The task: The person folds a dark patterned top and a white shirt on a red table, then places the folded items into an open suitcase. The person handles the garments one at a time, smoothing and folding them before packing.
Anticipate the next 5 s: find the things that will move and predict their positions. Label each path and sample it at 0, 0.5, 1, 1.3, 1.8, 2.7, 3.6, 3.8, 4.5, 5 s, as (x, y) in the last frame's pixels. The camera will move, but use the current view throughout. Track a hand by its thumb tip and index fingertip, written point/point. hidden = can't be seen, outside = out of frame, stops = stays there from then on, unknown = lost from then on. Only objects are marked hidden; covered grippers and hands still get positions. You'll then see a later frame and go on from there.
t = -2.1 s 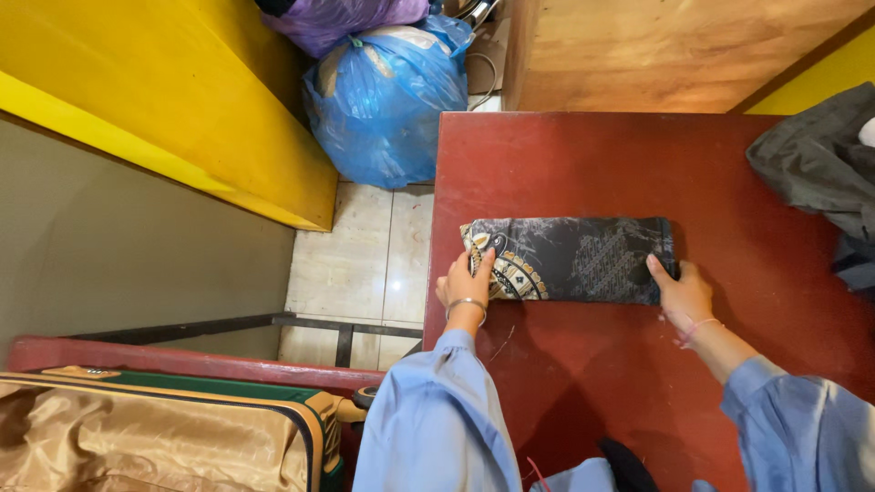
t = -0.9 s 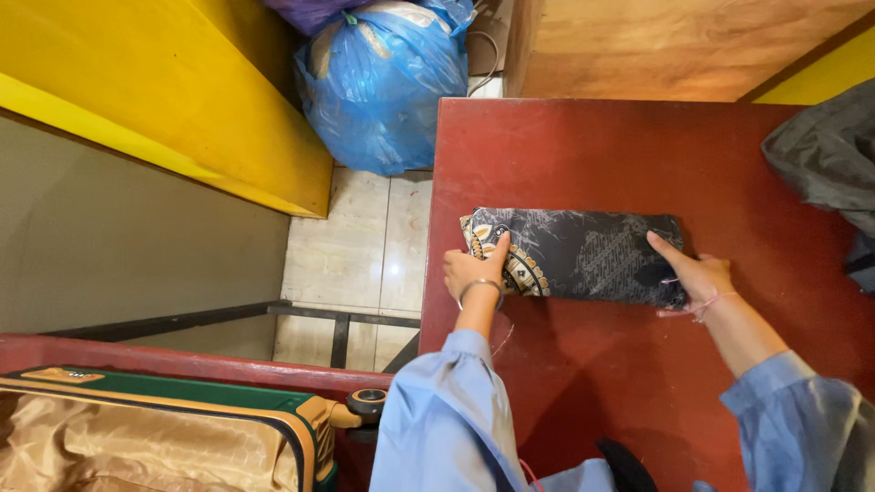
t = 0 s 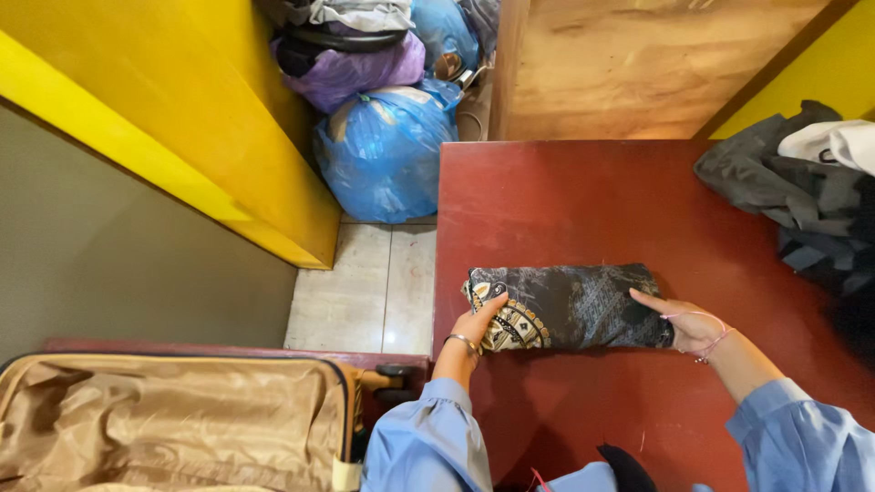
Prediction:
dark patterned folded top: (567, 307) (568, 344) outside outside outside outside outside outside outside outside
left hand: (503, 295)/(508, 302) (472, 338)/(484, 339) outside outside outside outside outside outside outside outside
right hand: (642, 296)/(624, 302) (662, 322)/(636, 317) (625, 424)/(606, 407) (511, 491)/(503, 455) outside outside outside outside outside outside

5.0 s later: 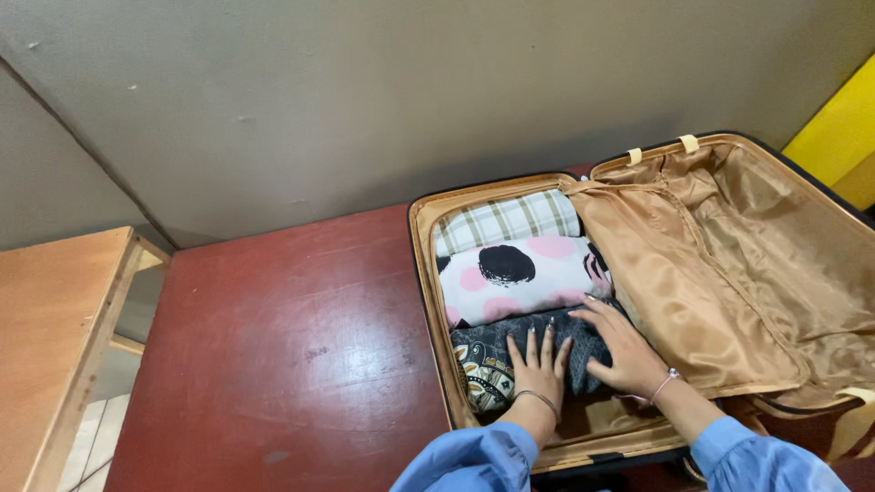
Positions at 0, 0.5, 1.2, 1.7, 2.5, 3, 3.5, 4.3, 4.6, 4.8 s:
dark patterned folded top: (536, 353) (548, 351) (559, 347) (521, 154) (494, 214) stops
white garment with pink and black dots: (524, 276) (524, 276) (524, 276) (524, 276) (527, 283) (529, 284) (544, 331) (564, 375) (559, 372) (560, 369)
left hand: (561, 415)/(572, 342) (524, 372)/(539, 331) (508, 351)/(524, 324) (483, 170)/(495, 141) (529, 308)/(527, 279) (505, 298)/(504, 273) (512, 368)/(514, 332) (527, 327)/(503, 315) (518, 332)/(495, 341) (518, 330)/(495, 339)
right hand: (589, 363)/(574, 311) (595, 367)/(554, 324) (619, 324)/(589, 308) (579, 182)/(561, 141) (542, 327)/(538, 271) (551, 296)/(540, 275) (572, 368)/(544, 335) (561, 337)/(563, 320) (561, 336)/(563, 337) (560, 335)/(563, 337)

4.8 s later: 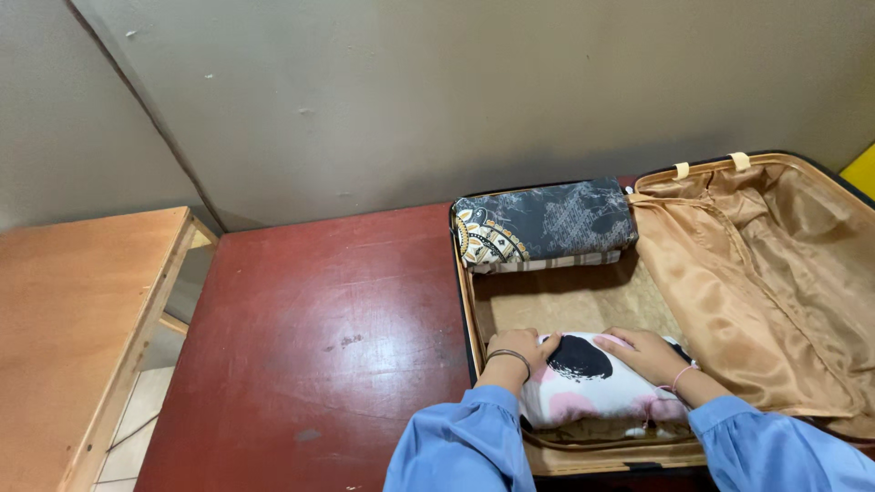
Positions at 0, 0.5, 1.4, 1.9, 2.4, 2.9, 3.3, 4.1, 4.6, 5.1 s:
dark patterned folded top: (544, 224) (544, 224) (544, 224) (544, 224) (554, 212) (561, 210) (578, 291) (574, 296) (566, 292) (575, 290)
white garment with pink and black dots: (599, 377) (599, 379) (613, 397) (608, 389) (609, 381) stops
left hand: (559, 336)/(533, 344) (559, 336)/(532, 344) (564, 353)/(536, 357) (563, 348)/(536, 351) (501, 241)/(508, 257) (496, 234)/(499, 241) (517, 308)/(517, 320) (511, 306)/(477, 307) (560, 299)/(553, 267) (552, 294)/(506, 265)
right hand: (601, 344)/(602, 346) (599, 345)/(601, 343) (612, 364)/(610, 357) (618, 329)/(615, 326) (617, 238)/(601, 249) (616, 230)/(614, 233) (623, 309)/(624, 314) (630, 298)/(624, 314) (563, 301)/(564, 266) (587, 296)/(600, 265)

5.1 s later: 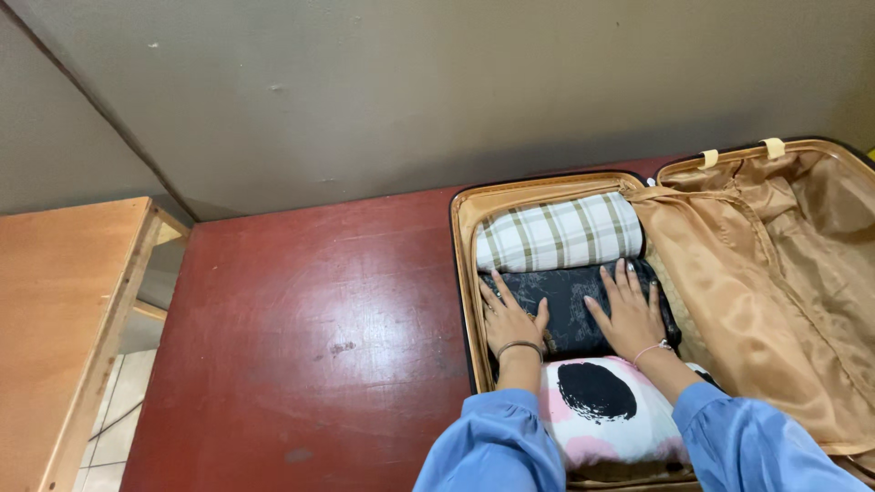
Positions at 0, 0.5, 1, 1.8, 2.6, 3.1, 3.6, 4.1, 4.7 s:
dark patterned folded top: (574, 309) (572, 312) (572, 302) (553, 304) stops
white garment with pink and black dots: (612, 409) (612, 409) (612, 409) (618, 418) (585, 400) stops
left hand: (547, 302)/(496, 271) (570, 327)/(532, 279) (539, 324)/(551, 285) (625, 443)/(589, 355) (633, 430)/(595, 388) (647, 461)/(628, 432) (657, 484)/(640, 445) outside/(653, 453) outside/(652, 464)
right hand: (586, 303)/(600, 268) (599, 314)/(599, 278) (626, 342)/(596, 289) (615, 392)/(603, 353) (696, 454)/(679, 413) (714, 486)/(715, 431) outside/(728, 444) outside/(745, 452) outside

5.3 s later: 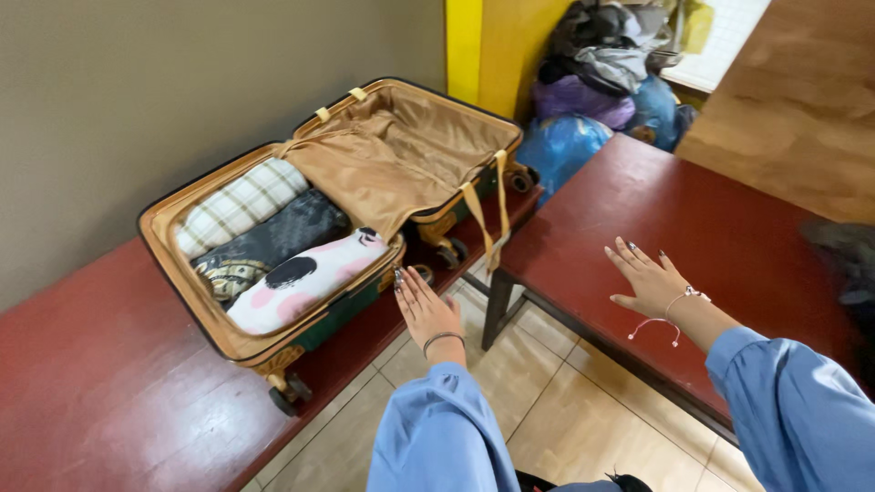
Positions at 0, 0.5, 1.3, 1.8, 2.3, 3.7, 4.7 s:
thick cream garment: hidden outside outside outside outside (720, 277) (834, 262)
left hand: (446, 294)/(408, 268) (646, 348)/(651, 301) (785, 381)/(810, 335) outside outside (751, 307)/(702, 299) (860, 269)/(855, 280)
right hand: (614, 301)/(609, 249) (819, 396)/(849, 349) outside outside outside outside outside

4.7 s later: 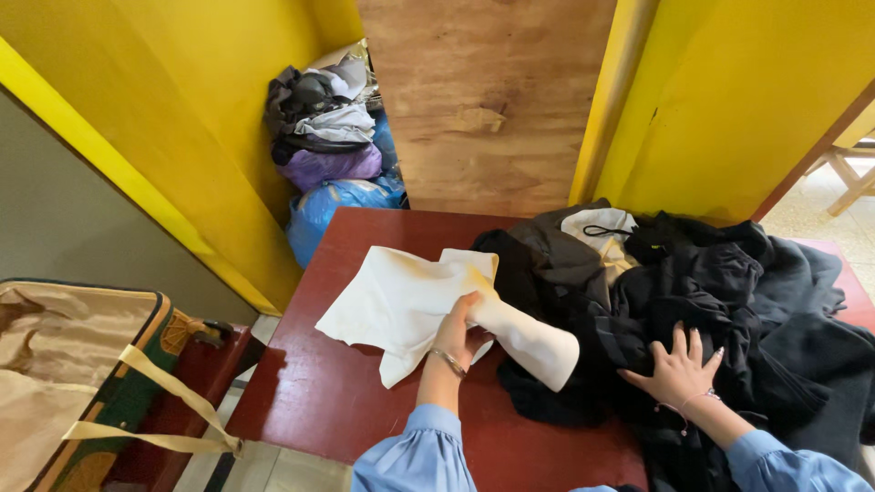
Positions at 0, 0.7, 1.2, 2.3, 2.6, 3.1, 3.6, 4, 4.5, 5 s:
thick cream garment: (431, 312) (661, 332) (660, 393) (684, 412) (675, 391) (656, 351) stops
thin white shirt: (602, 238) (602, 238) (602, 238) (616, 231) (649, 181) (677, 109) (543, 305) (479, 288) (404, 228) (340, 79)
left hand: (472, 293)/(486, 296) (644, 286)/(625, 270) (600, 282)/(590, 270) (634, 269)/(614, 266) (634, 165)/(642, 178) (541, 102)/(569, 95) (466, 269)/(455, 277) (394, 282)/(412, 269) (281, 214)/(255, 191) (140, 50)/(134, 28)
right hand: (623, 378)/(652, 347) (770, 301)/(765, 263) (678, 311)/(717, 300) (672, 328)/(728, 295) (675, 321)/(729, 289) (608, 260)/(642, 206) (525, 375)/(502, 338) (526, 308)/(547, 250) (500, 161)/(517, 171) (486, 59)/(501, 21)

